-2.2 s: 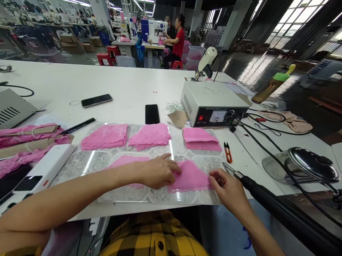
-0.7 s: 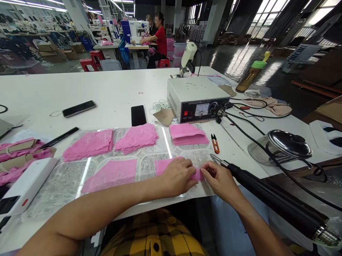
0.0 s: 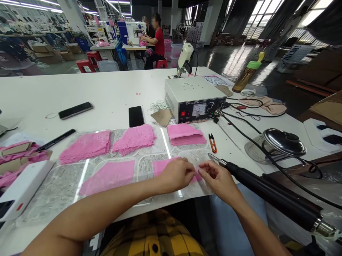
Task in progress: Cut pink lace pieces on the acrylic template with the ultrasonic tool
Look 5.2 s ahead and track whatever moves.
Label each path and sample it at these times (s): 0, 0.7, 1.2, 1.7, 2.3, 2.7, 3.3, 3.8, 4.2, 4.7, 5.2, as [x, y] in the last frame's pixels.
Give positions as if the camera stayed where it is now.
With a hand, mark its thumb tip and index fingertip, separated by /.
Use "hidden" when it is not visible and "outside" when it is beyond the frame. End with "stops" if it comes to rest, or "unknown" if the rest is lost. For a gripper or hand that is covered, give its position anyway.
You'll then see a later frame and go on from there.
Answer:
pink fabric piece: [171, 171] [163, 181] stops
pink fabric piece: [109, 176] [119, 181] [118, 181] [109, 185] [117, 182] [118, 182] [119, 182] [121, 183] [121, 181] stops
left hand: [192, 174]/[194, 177] [118, 164]/[114, 170] [101, 183]/[100, 188] [77, 201]/[84, 196] [111, 174]/[110, 175] [107, 172]/[107, 175] [105, 172]/[106, 175] [115, 190]/[123, 180] [124, 193]/[124, 189] [123, 188]/[126, 188] [125, 187]/[127, 190]
right hand: [198, 169]/[198, 168] [158, 187]/[160, 184] [146, 167]/[149, 170] [133, 169]/[135, 171] [128, 193]/[129, 193] [131, 190]/[129, 191] [131, 192]/[129, 192] [132, 189]/[133, 191] [131, 163]/[135, 165] [132, 164]/[136, 168] [134, 163]/[135, 164]

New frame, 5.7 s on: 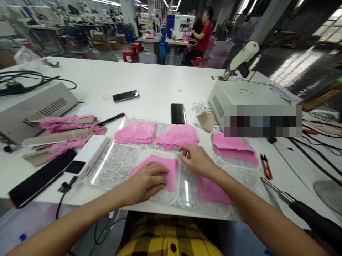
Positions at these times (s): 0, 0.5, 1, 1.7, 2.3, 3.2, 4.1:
pink fabric piece: [215, 191] [229, 186] [229, 186] [230, 185] [226, 185] stops
black ultrasonic hand tool: [310, 219] [310, 219] [310, 219] [310, 219] [310, 219] outside outside
left hand: [165, 184]/[167, 185] [207, 195]/[215, 187] [201, 193]/[211, 183] [228, 202]/[242, 199] [223, 199]/[238, 200] [224, 201]/[240, 206] [223, 202]/[235, 202]
right hand: [183, 155]/[179, 153] [258, 191]/[252, 187] [260, 207]/[253, 197] [262, 213]/[254, 206] [264, 213]/[255, 205] outside outside

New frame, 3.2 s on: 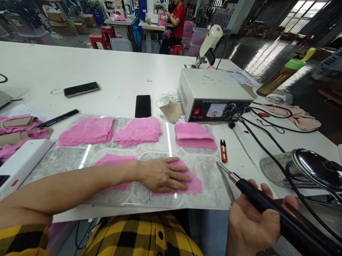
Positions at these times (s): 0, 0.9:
black ultrasonic hand tool: [283, 220] [279, 232]
right hand: [267, 204]/[289, 190] [288, 231]/[280, 219]

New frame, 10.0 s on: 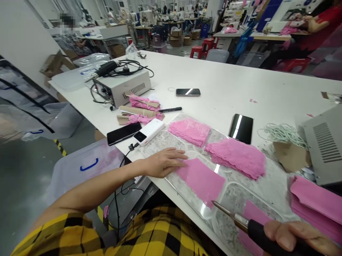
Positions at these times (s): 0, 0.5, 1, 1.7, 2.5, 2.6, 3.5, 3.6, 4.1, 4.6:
black ultrasonic hand tool: hidden hidden [210, 180] [200, 174] [202, 174] [201, 174] [207, 170] [208, 170] [258, 176] [255, 175]
left hand: [177, 167]/[186, 168] [166, 162]/[178, 167] [166, 163]/[180, 166] [167, 164]/[179, 167] [167, 164]/[179, 168] [168, 164]/[179, 167] [163, 161]/[174, 166] [164, 161]/[174, 166] [169, 168]/[179, 163] [171, 173]/[179, 163]

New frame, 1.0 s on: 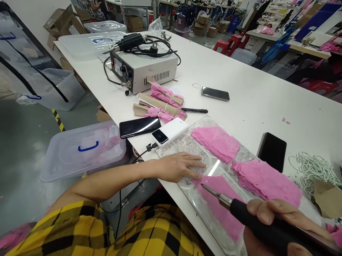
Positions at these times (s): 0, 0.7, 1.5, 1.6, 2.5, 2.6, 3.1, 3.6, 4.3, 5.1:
black ultrasonic hand tool: [275, 231] [259, 217] [259, 216] [259, 216] [269, 214] [270, 214] outside outside outside outside
left hand: [185, 172]/[200, 179] [186, 173]/[199, 180] [186, 174]/[199, 180] [187, 174]/[200, 180] [183, 170]/[195, 178] [183, 170]/[194, 178] [192, 181]/[203, 177] [193, 187]/[203, 177] [195, 178]/[207, 177] [232, 215]/[240, 205]
right hand: [292, 239]/[281, 219] [258, 215]/[256, 205] [261, 217]/[257, 206] [256, 214]/[256, 208] [262, 205]/[262, 199] [258, 205]/[260, 200] [325, 224]/[326, 216] [306, 210]/[308, 203] outside outside

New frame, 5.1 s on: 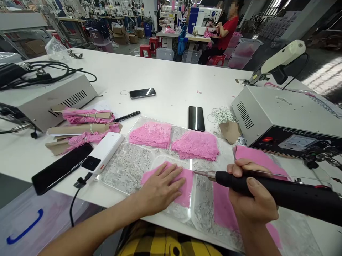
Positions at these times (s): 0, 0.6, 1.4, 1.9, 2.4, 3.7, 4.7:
black ultrasonic hand tool: [275, 192] [274, 192] [273, 200] [276, 200] [270, 201] [242, 182] [217, 174]
left hand: [181, 193]/[186, 179] [183, 195]/[187, 181] [189, 222]/[193, 206] [189, 225]/[192, 208] [187, 230]/[190, 213] [153, 197]/[158, 183] [142, 203]/[147, 186]
right hand: [249, 180]/[246, 171] [245, 180]/[243, 173] [252, 191]/[246, 180] [252, 191]/[247, 183] [249, 197]/[242, 188] [224, 172]/[224, 167] [205, 164]/[205, 159]

